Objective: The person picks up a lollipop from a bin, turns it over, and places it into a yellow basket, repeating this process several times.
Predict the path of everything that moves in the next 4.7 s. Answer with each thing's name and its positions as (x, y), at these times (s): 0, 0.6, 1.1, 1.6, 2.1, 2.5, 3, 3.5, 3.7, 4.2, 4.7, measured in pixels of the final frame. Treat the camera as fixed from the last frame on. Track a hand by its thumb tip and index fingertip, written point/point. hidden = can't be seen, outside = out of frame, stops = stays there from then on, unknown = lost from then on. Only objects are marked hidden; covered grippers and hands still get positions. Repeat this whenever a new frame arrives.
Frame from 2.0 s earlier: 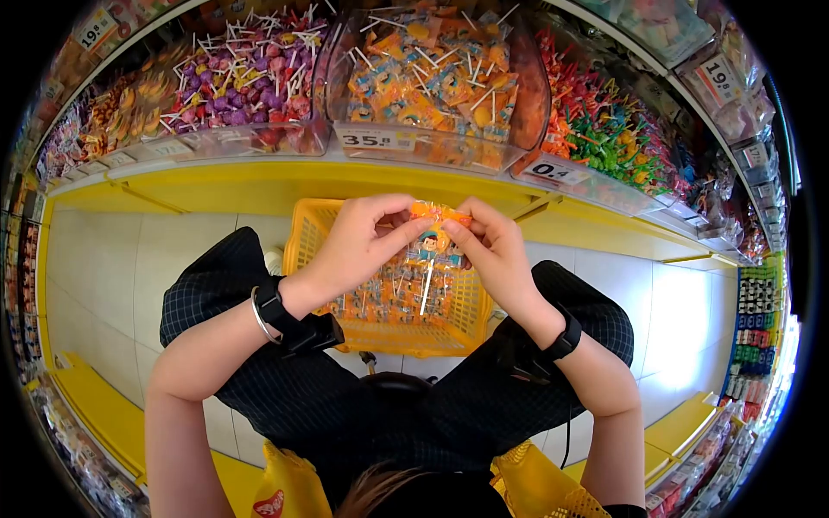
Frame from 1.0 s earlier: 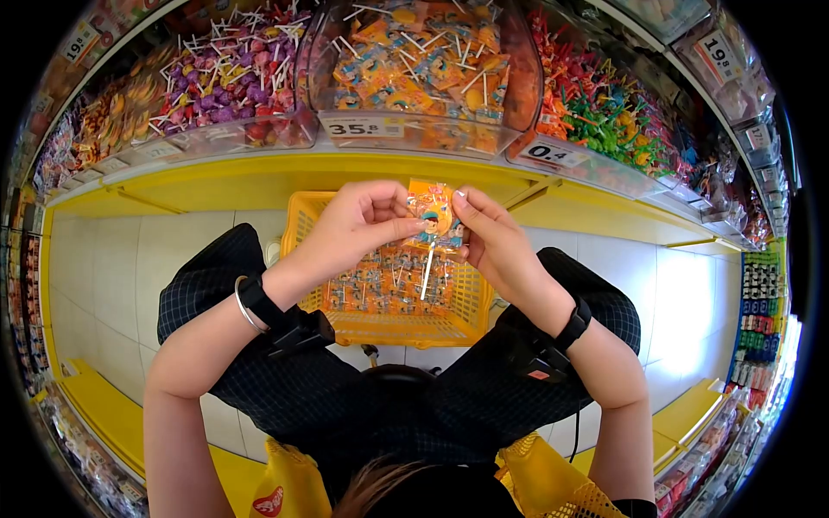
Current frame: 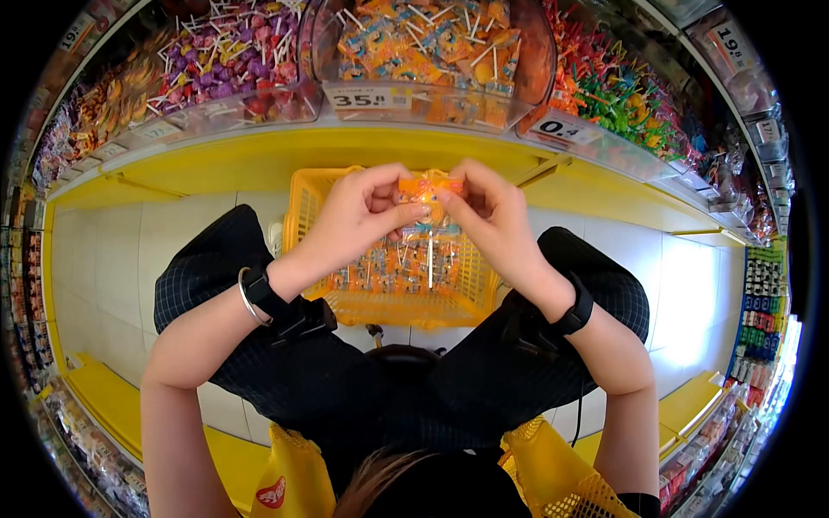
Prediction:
left hand: (425, 203)/(422, 194) (437, 219)/(431, 198) (419, 227)/(421, 206) (386, 255)/(376, 253) (389, 249)/(379, 251) (393, 252)/(385, 246) (391, 251)/(381, 250) (385, 252)/(377, 253) (397, 254)/(393, 252) (394, 256)/(391, 253) (425, 236)/(419, 235)
right hand: (439, 187)/(454, 188) (446, 196)/(453, 190) (474, 204)/(468, 205) (501, 200)/(494, 201) (504, 207)/(499, 205) (506, 205)/(499, 202) (507, 206)/(499, 200) (506, 206)/(498, 200) (507, 204)/(499, 198) (522, 171)/(512, 167) (512, 107)/(510, 103)

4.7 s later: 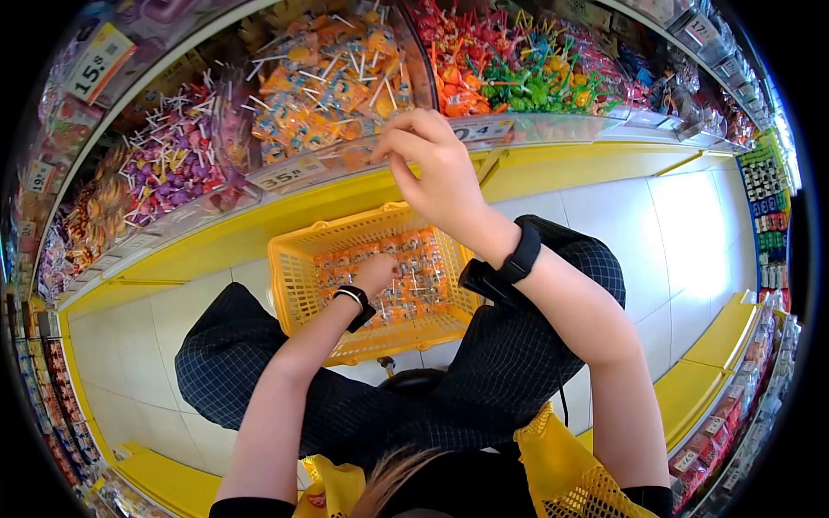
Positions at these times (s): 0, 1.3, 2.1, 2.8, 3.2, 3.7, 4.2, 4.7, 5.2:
orange-wrapped lollipop: hidden (311, 163) (358, 243) (371, 244) (363, 260) (357, 262) (355, 267) (362, 251) (379, 244)
left hand: (401, 270)/(396, 270) (273, 190)/(311, 198) (342, 249)/(335, 247) (360, 257)/(364, 246) (349, 252)/(363, 239) (344, 253)/(359, 241) (340, 252)/(354, 244) (336, 253)/(359, 253) (376, 287)/(382, 274)
right hand: (394, 149)/(388, 148) (338, 146)/(339, 153) (362, 241)/(367, 241) (373, 233)/(370, 234) (363, 246)/(363, 251) (358, 249)/(354, 251) (357, 243)/(353, 257) (367, 229)/(361, 247) (362, 237)/(362, 231)

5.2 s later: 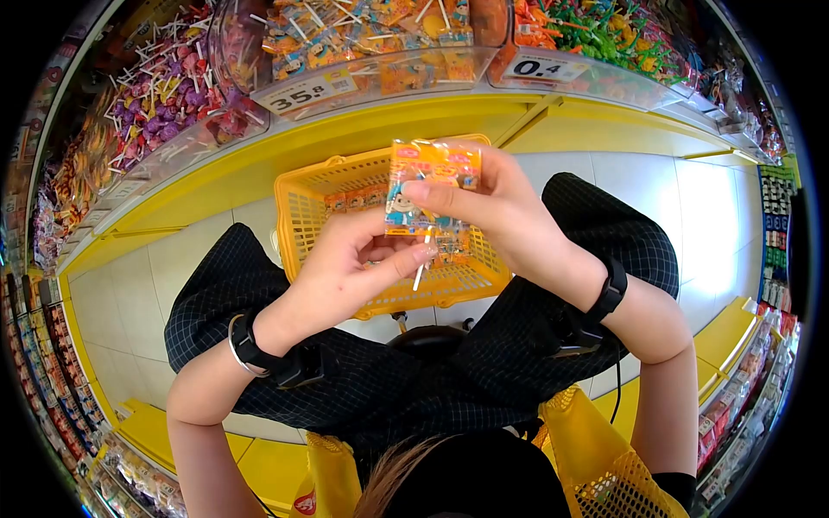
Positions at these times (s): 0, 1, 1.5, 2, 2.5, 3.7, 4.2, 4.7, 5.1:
orange-wrapped lollipop: (433, 188) (445, 165) (432, 171) (417, 179) (408, 203) (396, 206) (393, 184) (420, 207) hidden
left hand: (423, 245)/(429, 228) (436, 221)/(442, 211) (431, 224)/(438, 214) (399, 200)/(409, 185) (399, 198)/(401, 188) (387, 191)/(384, 192) (380, 190)/(374, 171) (416, 215)/(409, 187) (388, 243)/(391, 222)
right hand: (417, 176)/(410, 167) (419, 139)/(418, 156) (436, 111)/(423, 124) (417, 138)/(416, 155) (396, 173)/(412, 179) (397, 172)/(419, 177) (405, 178)/(409, 160) (433, 200)/(432, 185) (439, 181)/(440, 180)

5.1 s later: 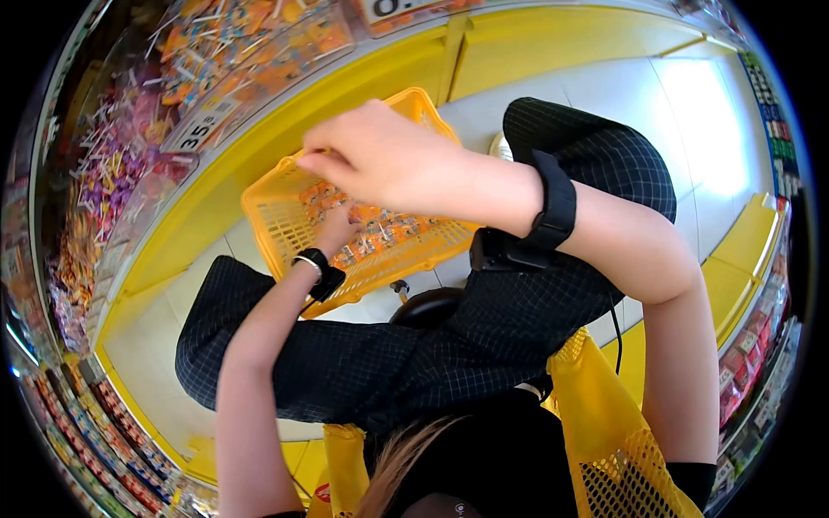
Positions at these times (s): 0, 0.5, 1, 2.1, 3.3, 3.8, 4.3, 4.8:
left hand: (361, 224)/(358, 203) (380, 219)/(380, 197) (380, 220)/(378, 198) (381, 203)/(378, 181) (375, 193)/(371, 170) (376, 197)/(372, 174) stops
right hand: (299, 166)/(313, 161) (298, 138)/(332, 155) (291, 145)/(323, 157) (290, 133)/(328, 145) (290, 126)/(328, 138) (288, 128)/(333, 141) (277, 130)/(321, 141) (277, 136)/(321, 144)

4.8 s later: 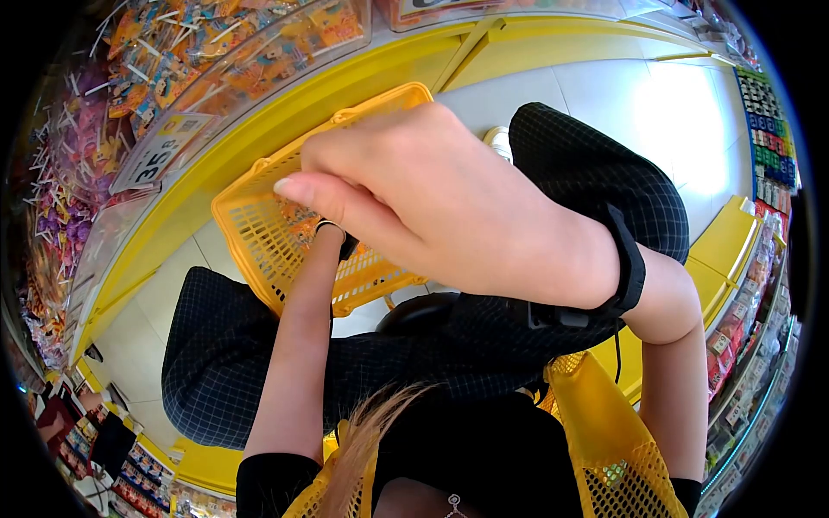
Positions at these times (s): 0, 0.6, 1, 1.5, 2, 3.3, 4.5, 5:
orange-wrapped lollipop: hidden hidden hidden hidden hidden hidden (190, 229) (229, 265)
left hand: (364, 197)/(361, 172) (364, 198)/(361, 173) (365, 198)/(362, 174) (366, 197)/(362, 173) (365, 195)/(362, 171) (142, 109)/(152, 56) (131, 261)/(142, 234) (182, 239)/(200, 223)

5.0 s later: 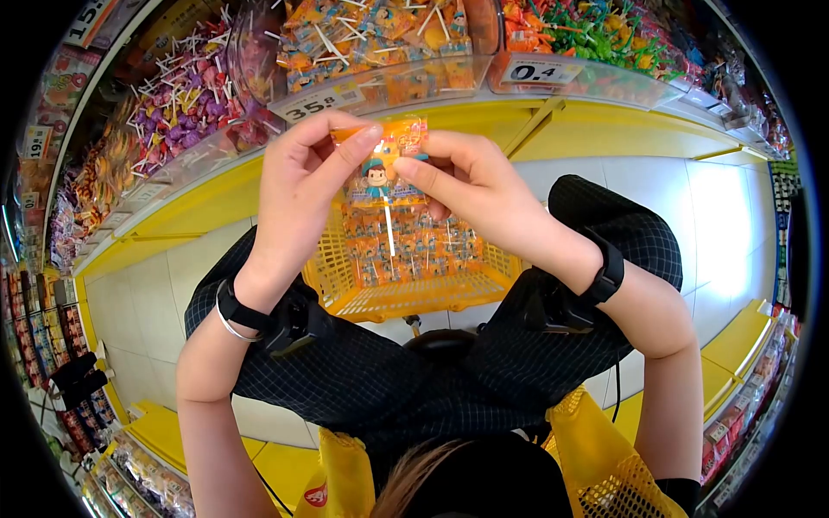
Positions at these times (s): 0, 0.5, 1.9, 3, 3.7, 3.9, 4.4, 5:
orange-wrapped lollipop: (385, 163) (379, 147) (363, 133) (361, 145) (357, 162) (360, 167) (361, 164) (363, 149)
left hand: (373, 130)/(378, 134) (352, 118)/(352, 128) (327, 108)/(345, 102) (331, 128)/(343, 122) (328, 143)/(334, 136) (322, 140)/(328, 134) (331, 143)/(333, 138) (323, 130)/(330, 117)
right hand: (398, 164)/(399, 173) (397, 147)/(399, 164) (396, 191)/(407, 212) (400, 193)/(410, 225) (391, 192)/(395, 230) (391, 192)/(394, 228) (400, 193)/(410, 230) (403, 185)/(411, 224)

